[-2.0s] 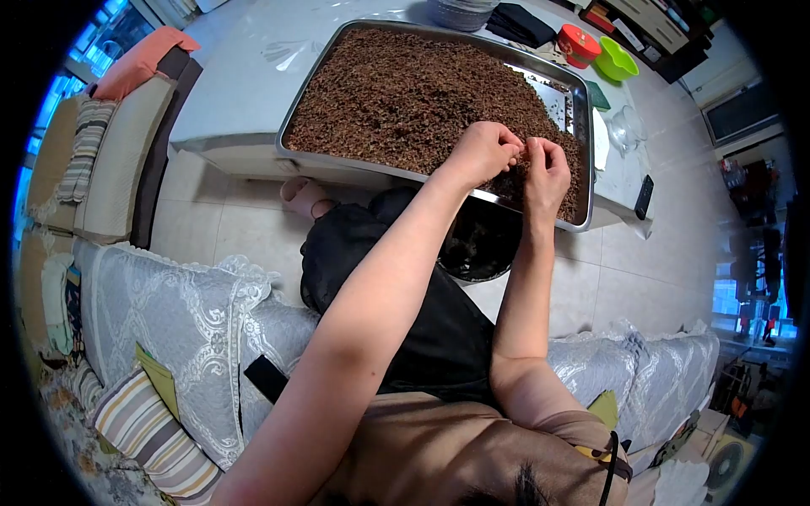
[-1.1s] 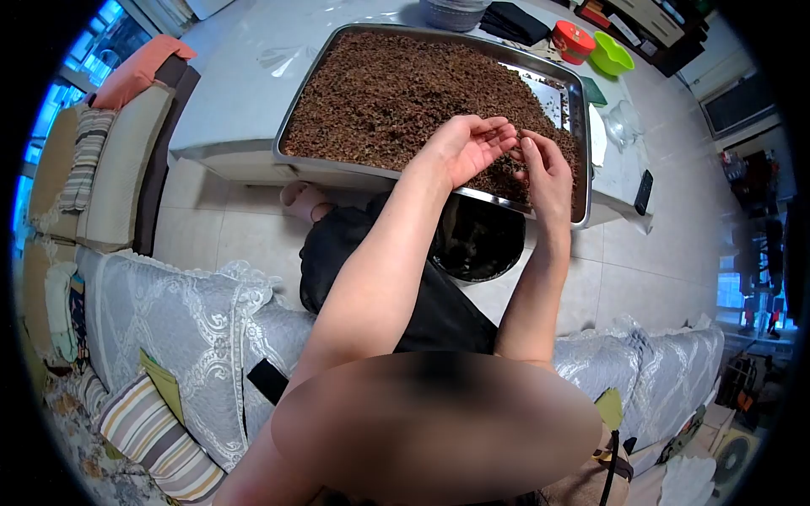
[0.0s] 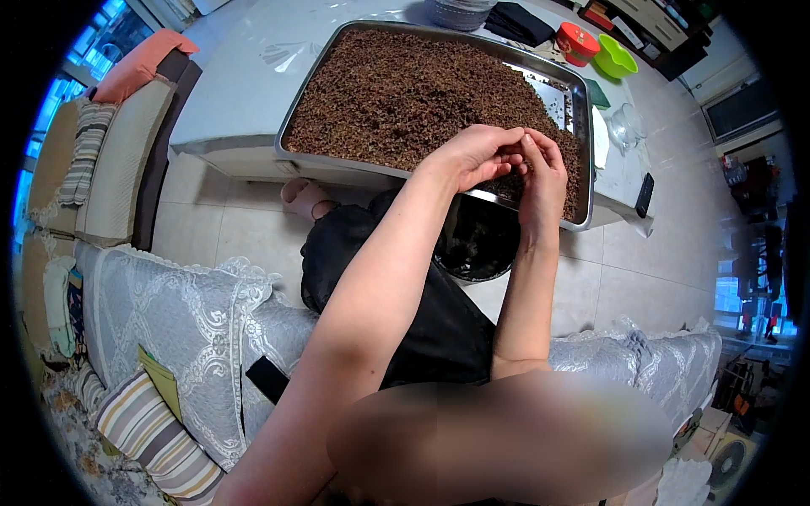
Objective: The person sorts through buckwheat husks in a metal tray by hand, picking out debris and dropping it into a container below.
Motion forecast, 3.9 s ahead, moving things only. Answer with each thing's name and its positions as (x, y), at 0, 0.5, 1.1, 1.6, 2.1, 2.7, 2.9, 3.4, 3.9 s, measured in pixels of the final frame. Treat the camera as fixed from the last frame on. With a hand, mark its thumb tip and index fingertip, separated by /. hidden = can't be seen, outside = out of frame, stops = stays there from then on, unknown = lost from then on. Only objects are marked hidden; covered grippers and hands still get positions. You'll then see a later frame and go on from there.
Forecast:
small handful of brown buckwheat husks: (509, 149) (510, 151) (488, 131) (497, 143) (500, 142) (503, 147) (508, 147) hidden hidden
left hand: (521, 132)/(527, 143) (526, 134)/(524, 148) (475, 108)/(506, 114) (497, 122)/(523, 136) (503, 133)/(503, 138) (507, 128)/(513, 134) (512, 134)/(519, 139) (483, 122)/(485, 135) (473, 131)/(470, 137)
right hand: (530, 138)/(527, 131) (540, 139)/(532, 132) (528, 196)/(529, 190) (504, 148)/(510, 138) (508, 145)/(509, 136) (518, 138)/(514, 133) (523, 138)/(523, 139) (532, 162)/(527, 170) (501, 100)/(504, 96)

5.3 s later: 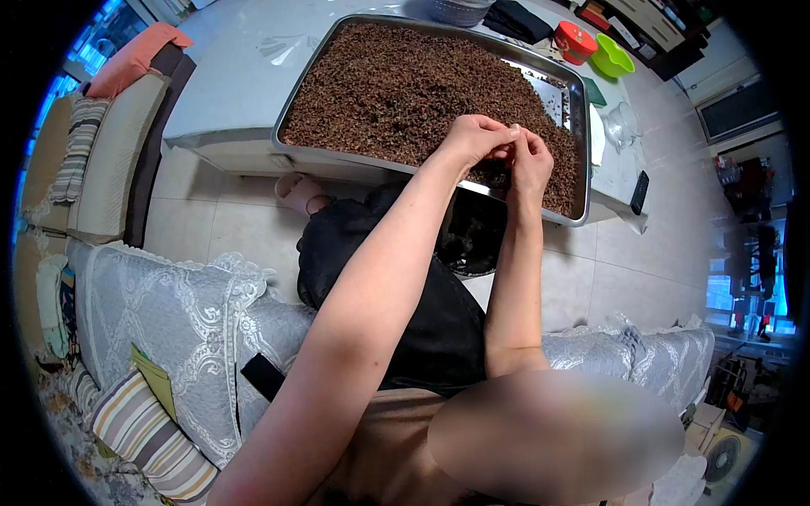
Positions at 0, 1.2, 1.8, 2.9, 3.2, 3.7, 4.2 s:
small handful of brown buckwheat husks: (508, 142) (485, 134) (487, 130) (496, 131) (507, 142) (491, 135) (484, 129)
left hand: (511, 133)/(511, 136) (493, 119)/(497, 124) (475, 110)/(498, 108) (503, 112)/(512, 118) (515, 131)/(514, 134) (496, 117)/(499, 124) (475, 107)/(497, 109)
right hand: (518, 126)/(513, 131) (529, 127)/(519, 130) (516, 183)/(519, 180) (517, 139)/(525, 128) (517, 140)/(526, 134) (517, 141)/(525, 132) (519, 182)/(520, 178)

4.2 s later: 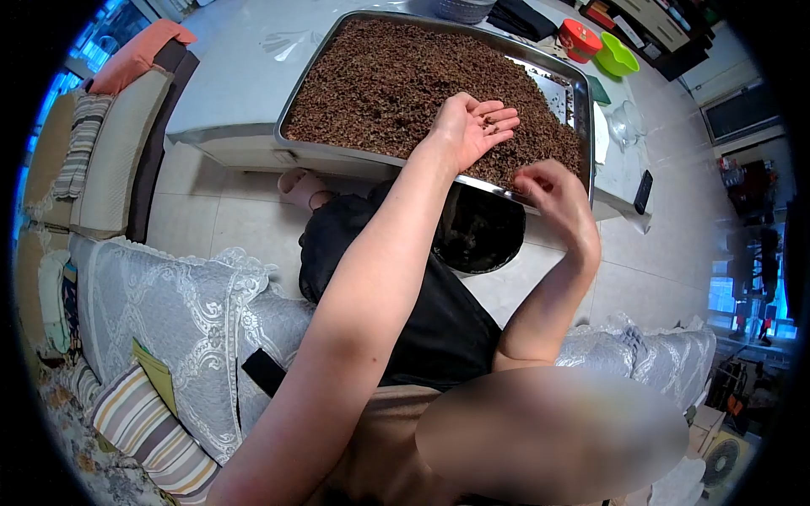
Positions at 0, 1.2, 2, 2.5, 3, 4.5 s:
small handful of brown buckwheat husks: (487, 125) (508, 139) (512, 148) (490, 124) (494, 128) (509, 142)
left hand: (478, 103)/(501, 105) (514, 123)/(519, 130) (529, 133)/(532, 142) (485, 103)/(512, 105) (500, 110)/(524, 119) (519, 133)/(516, 133)
right hand: (522, 179)/(523, 175) (532, 135)/(532, 132) (542, 134)/(534, 135) (518, 193)/(517, 190) (508, 137)/(514, 130) (516, 137)/(515, 139)

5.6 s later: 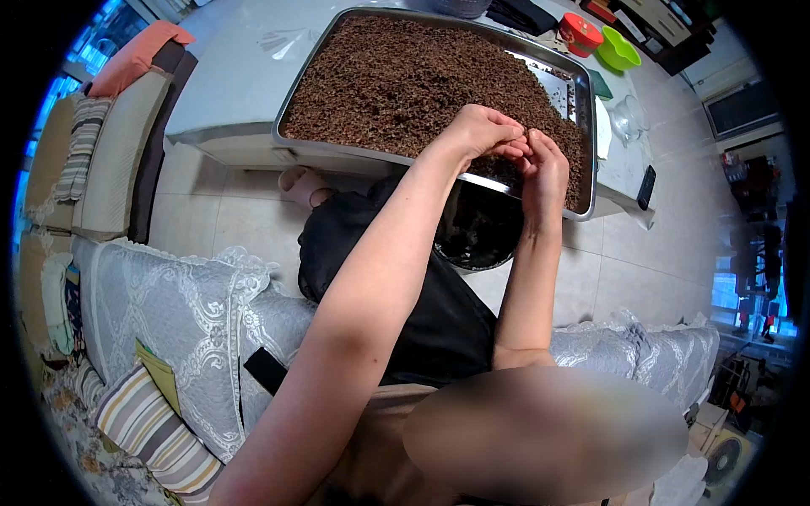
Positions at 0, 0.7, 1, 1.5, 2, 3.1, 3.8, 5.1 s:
left hand: (519, 127)/(521, 132) (517, 125)/(518, 137) (522, 128)/(520, 142) (526, 124)/(518, 132) (501, 104)/(497, 115) (477, 104)/(489, 106) (470, 92)/(474, 86) (517, 121)/(521, 125)
right hand: (535, 132)/(528, 130) (523, 134)/(522, 132) (526, 131)/(523, 132) (524, 130)/(521, 132) (525, 209)/(521, 206) (529, 157)/(529, 156) (500, 134)/(500, 128) (531, 131)/(526, 130)

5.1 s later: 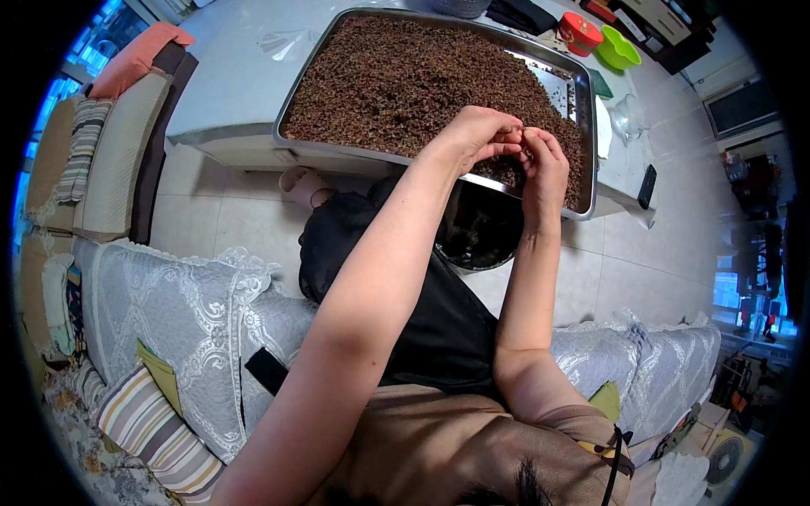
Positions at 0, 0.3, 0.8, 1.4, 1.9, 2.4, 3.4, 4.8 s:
left hand: (517, 121)/(521, 125) (514, 126)/(513, 129) (509, 136)/(508, 144) (508, 119)/(512, 129) (525, 116)/(523, 130) (519, 119)/(515, 128) (521, 124)/(518, 130) (476, 97)/(486, 84)
right hand: (532, 130)/(526, 129) (520, 131)/(516, 131) (527, 134)/(524, 141) (532, 128)/(529, 133) (532, 125)/(530, 117) (533, 123)/(527, 113) (525, 127)/(530, 114) (532, 133)/(530, 133)

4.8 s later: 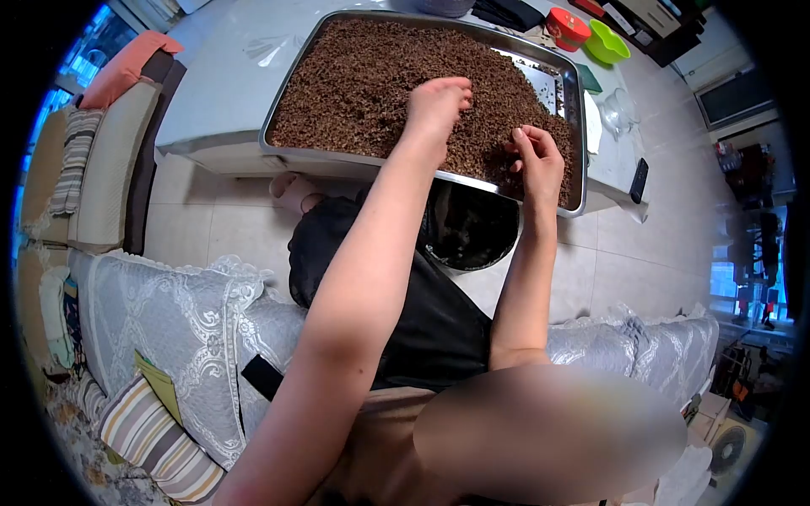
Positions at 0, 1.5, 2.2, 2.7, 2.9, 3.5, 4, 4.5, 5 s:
small handful of brown buckwheat husks: hidden (492, 136) (505, 139) (502, 139) (508, 138) (495, 130) (476, 124) (494, 133) (478, 117)
left hand: (460, 97)/(469, 83) (509, 113)/(516, 128) (518, 122)/(520, 129) (513, 116)/(513, 127) (518, 121)/(512, 134) (507, 112)/(507, 121) (485, 102)/(491, 110) (509, 118)/(508, 126) (460, 89)/(492, 93)
right hand: (518, 132)/(516, 131) (520, 127)/(514, 126) (530, 117)/(519, 118) (526, 115)/(515, 116) (529, 118)/(518, 118) (520, 121)/(515, 124) (529, 120)/(519, 116) (522, 120)/(513, 115) (533, 140)/(523, 131)

